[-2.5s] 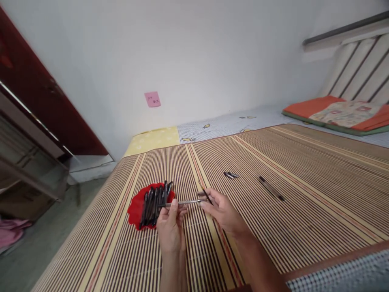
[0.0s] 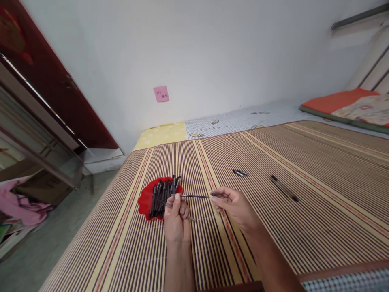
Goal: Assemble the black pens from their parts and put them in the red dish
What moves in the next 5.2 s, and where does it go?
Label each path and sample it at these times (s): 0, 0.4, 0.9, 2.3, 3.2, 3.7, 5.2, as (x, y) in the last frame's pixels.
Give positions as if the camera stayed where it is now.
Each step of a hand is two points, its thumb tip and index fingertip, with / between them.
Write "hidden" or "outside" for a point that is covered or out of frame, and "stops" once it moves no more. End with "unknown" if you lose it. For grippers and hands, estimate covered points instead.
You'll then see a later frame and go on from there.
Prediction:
clear pen barrel: (182, 213) (180, 211) (185, 211) (204, 193) (198, 209) (191, 208) (197, 208)
thin black ink refill: (192, 196) (196, 194) (198, 194) (227, 186) (217, 195) (214, 199) (214, 198)
black pen grip section: (216, 194) (217, 193) (219, 191) hidden (223, 192) (225, 201) (224, 188)
left hand: (180, 194)/(176, 199) (182, 194)/(179, 197) (190, 193)/(185, 196) (201, 194)/(208, 192) (186, 196)/(186, 184) (183, 197)/(182, 190) (188, 196)/(185, 193)
right hand: (211, 198)/(210, 195) (213, 198)/(212, 193) (214, 193)/(212, 194) (241, 178)/(238, 178) (221, 194)/(217, 193) (222, 202)/(219, 199) (221, 188)/(222, 187)

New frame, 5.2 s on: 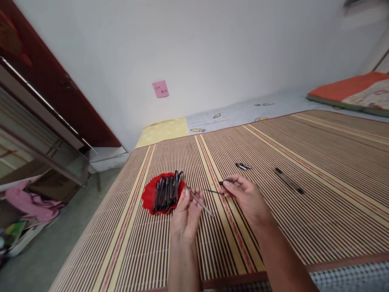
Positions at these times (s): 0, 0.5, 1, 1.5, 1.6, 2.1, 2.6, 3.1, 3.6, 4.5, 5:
clear pen barrel: (199, 202) (185, 194) (187, 192) (186, 192) (187, 192) (191, 191) (190, 191) (186, 191) (186, 189) (216, 198) hidden
black pen grip section: (226, 182) (204, 195) (206, 192) (204, 193) (206, 192) (204, 194) (199, 198) (197, 195) (193, 198) hidden hidden
left hand: (190, 190)/(187, 188) (171, 193)/(168, 190) (171, 193)/(168, 189) (180, 189)/(175, 191) (181, 190)/(176, 191) (189, 190)/(185, 187) (194, 191)/(191, 190) (192, 189)/(189, 195) (189, 189)/(188, 188) (208, 222)/(225, 208) unknown
right hand: (223, 182)/(224, 181) (205, 198)/(204, 194) (205, 196)/(205, 193) (204, 195)/(203, 192) (205, 195)/(204, 191) (203, 196)/(202, 195) (201, 196)/(202, 206) (221, 184)/(220, 188) (232, 186)/(228, 185) (156, 198)/(154, 204) (155, 203)/(157, 206)

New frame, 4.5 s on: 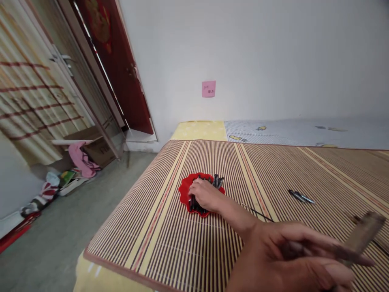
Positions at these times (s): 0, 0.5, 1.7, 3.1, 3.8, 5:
clear pen barrel: (362, 237) hidden (290, 215) (310, 228) (315, 227) (258, 206)
right hand: (194, 193)/(189, 197) (192, 198)/(193, 201) (338, 205)/(330, 199) (327, 213)/(324, 215) (332, 217)/(320, 210) (295, 221)/(288, 218)

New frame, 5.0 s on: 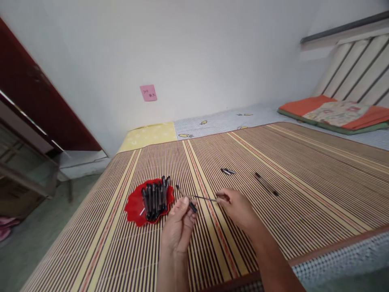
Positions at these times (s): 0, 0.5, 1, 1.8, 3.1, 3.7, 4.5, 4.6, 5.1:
clear pen barrel: (186, 199) (173, 199) (168, 200) (156, 204) (177, 200) (178, 199) (179, 197) stops
thin black ink refill: (205, 198) (207, 198) (206, 193) (194, 201) hidden hidden hidden hidden hidden
black pen grip section: (193, 208) (180, 202) (178, 202) (169, 201) (193, 202) (193, 201) (191, 199) (191, 199) (190, 205)
left hand: (190, 198)/(188, 198) (175, 198)/(172, 197) (172, 197)/(168, 200) (162, 198)/(159, 199) (185, 198)/(180, 199) (185, 198)/(181, 197) (187, 197)/(182, 196) (187, 197)/(182, 195) (187, 196)/(183, 191)
right hand: (217, 198)/(214, 197) (221, 203)/(217, 200) (213, 197)/(210, 199) (210, 201)/(209, 206) (200, 195)/(200, 212) (200, 195)/(201, 211) (198, 198)/(198, 203) (200, 196)/(200, 204) (220, 182)/(218, 185)

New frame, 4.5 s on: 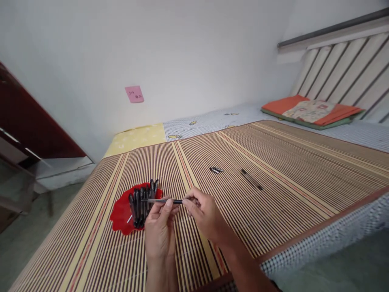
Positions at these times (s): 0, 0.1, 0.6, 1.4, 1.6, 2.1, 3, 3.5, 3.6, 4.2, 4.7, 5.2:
clear pen barrel: (165, 201) (164, 201) (167, 200) (175, 200) (178, 200) (149, 204) (186, 188) (151, 199) hidden hidden hidden hidden
black pen grip section: (177, 202) (178, 202) (177, 208) (180, 214) (184, 213) (159, 202) hidden hidden hidden hidden hidden hidden
black pen cap: (214, 170) (214, 170) (214, 170) (208, 184) (205, 185) (183, 192) (197, 182) (154, 186) hidden hidden hidden hidden
clear pen barrel with black grip: (252, 179) (252, 179) (252, 179) (252, 179) (252, 179) (252, 179) (252, 179) (252, 179) (252, 179) (251, 180) (242, 177) (182, 203)
left hand: (173, 200)/(168, 199) (173, 201)/(168, 199) (172, 199)/(170, 194) (176, 201)/(176, 192) (179, 202)/(179, 194) (152, 201)/(147, 204) (188, 205)/(188, 212) (179, 236)/(189, 237) (175, 231)/(186, 235) (173, 204)/(177, 209) (184, 201)/(184, 202) (178, 203)/(177, 199)
right hand: (184, 200)/(184, 206) (186, 198)/(187, 207) (208, 182)/(206, 185) (208, 187)/(207, 186) (204, 183)/(202, 180) (185, 192)/(185, 190) (194, 181)/(196, 181) (155, 184)/(154, 183) (158, 189)/(156, 182) (260, 182)/(260, 186) (247, 185)/(246, 188) (231, 192)/(228, 189)

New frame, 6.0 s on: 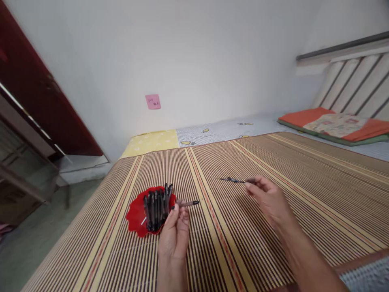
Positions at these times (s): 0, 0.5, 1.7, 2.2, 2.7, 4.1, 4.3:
clear pen barrel with black grip: (184, 204) (187, 206) (211, 217) stops
thin black ink refill: (233, 180) (208, 186) (205, 208) stops
bunch of black pens: (157, 208) (157, 208) (157, 208) (160, 199) (146, 196) hidden hidden
left hand: (178, 208)/(177, 201) (182, 204)/(179, 200) (161, 205)/(152, 204) (167, 207)/(145, 193) (155, 204)/(149, 198) unknown
right hand: (245, 184)/(247, 182) (220, 188)/(219, 183) (215, 205)/(217, 210) (215, 203)/(216, 209) (215, 203)/(216, 209) (215, 187)/(215, 185) (226, 196)/(227, 195)

